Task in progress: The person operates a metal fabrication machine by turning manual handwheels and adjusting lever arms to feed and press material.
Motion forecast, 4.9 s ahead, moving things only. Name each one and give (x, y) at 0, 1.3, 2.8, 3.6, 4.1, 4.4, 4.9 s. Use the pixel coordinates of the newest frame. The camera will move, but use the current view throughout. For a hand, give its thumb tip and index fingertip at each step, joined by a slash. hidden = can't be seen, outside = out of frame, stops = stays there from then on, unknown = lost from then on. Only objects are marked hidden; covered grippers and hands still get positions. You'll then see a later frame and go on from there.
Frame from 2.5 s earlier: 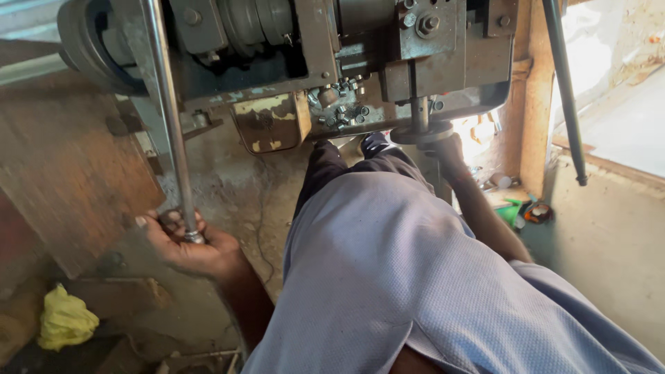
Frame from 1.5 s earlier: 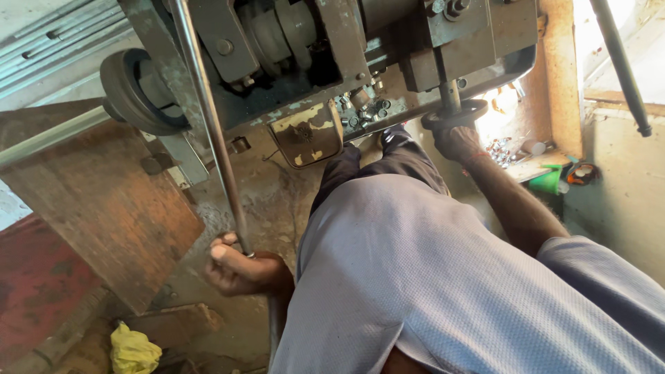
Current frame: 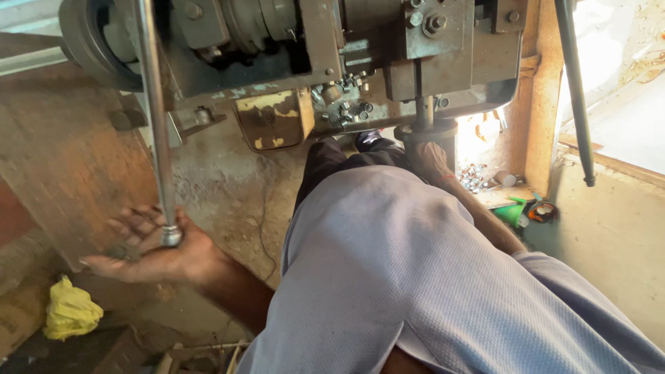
long steel lever rod: (157, 119) (127, 83) (123, 82) (123, 88) stops
round metal handwheel: (426, 131) (428, 146) (430, 141) stops
left hand: (83, 260)/(112, 219) (32, 242)/(69, 233) (28, 238)/(65, 234) (34, 236)/(74, 238) (38, 237)/(74, 235) stops
right hand: (408, 149)/(411, 146) (392, 143)/(399, 151) (403, 157)/(403, 162) (471, 138)/(438, 160) (487, 133)/(458, 155) (489, 133)/(460, 154) (489, 132)/(463, 160)

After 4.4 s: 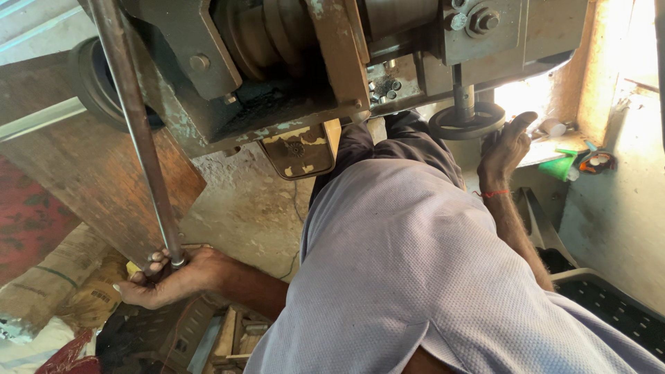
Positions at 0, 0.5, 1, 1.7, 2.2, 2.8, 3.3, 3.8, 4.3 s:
long steel lever rod: (139, 131) (137, 131) (136, 130) (136, 126) (140, 131) (146, 135) (159, 139) (142, 133) (140, 134)
left hand: (115, 290)/(139, 276) (114, 292)/(138, 277) (113, 293)/(138, 276) (112, 290)/(138, 276) (111, 290)/(138, 277) (121, 290)/(142, 276) (134, 290)/(155, 278) (110, 290)/(135, 280) (109, 290)/(134, 280)
right hand: (536, 116)/(499, 136) (536, 112)/(503, 141) (534, 110)/(502, 138) (530, 99)/(479, 111) (434, 135)/(435, 139) (454, 130)/(450, 122) (427, 128)/(430, 130) (471, 126)/(463, 122) (524, 117)/(482, 118)

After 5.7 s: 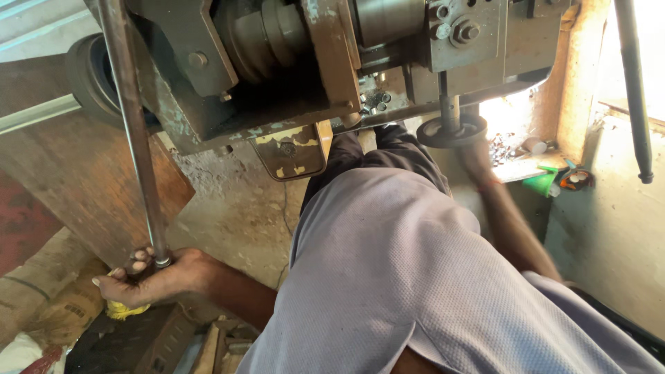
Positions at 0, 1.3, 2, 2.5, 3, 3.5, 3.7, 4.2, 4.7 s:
long steel lever rod: (136, 131) (137, 136) (139, 136) (139, 134) (152, 138) (139, 134) (138, 134) (139, 135) (143, 134)
left hand: (95, 283)/(122, 276) (96, 289)/(121, 279) (99, 287)/(123, 277) (96, 285)/(123, 277) (116, 288)/(140, 275) (96, 285)/(122, 277) (94, 288)/(121, 278) (97, 286)/(119, 276) (100, 286)/(123, 276)
right hand: (455, 133)/(450, 132) (463, 139)/(451, 145) (517, 120)/(485, 152) (440, 138)/(436, 138) (436, 137)/(430, 132) (462, 136)/(458, 128) (433, 150)/(429, 153) (508, 122)/(469, 130) (446, 141)/(442, 162)

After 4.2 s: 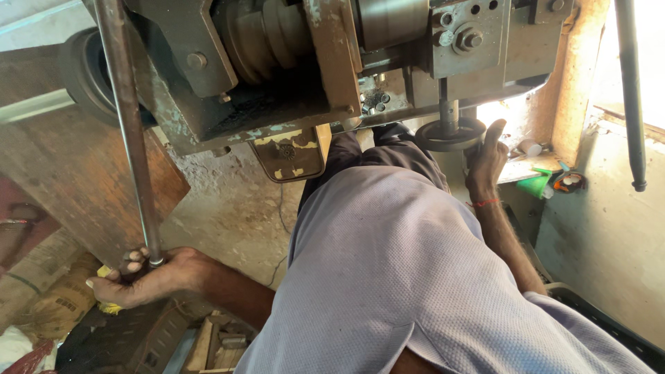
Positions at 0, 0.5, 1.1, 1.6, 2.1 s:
right hand: (505, 124)/(465, 130) (443, 141)/(438, 162) (427, 140)/(426, 135) (458, 145)/(445, 143) (484, 131)/(464, 126)

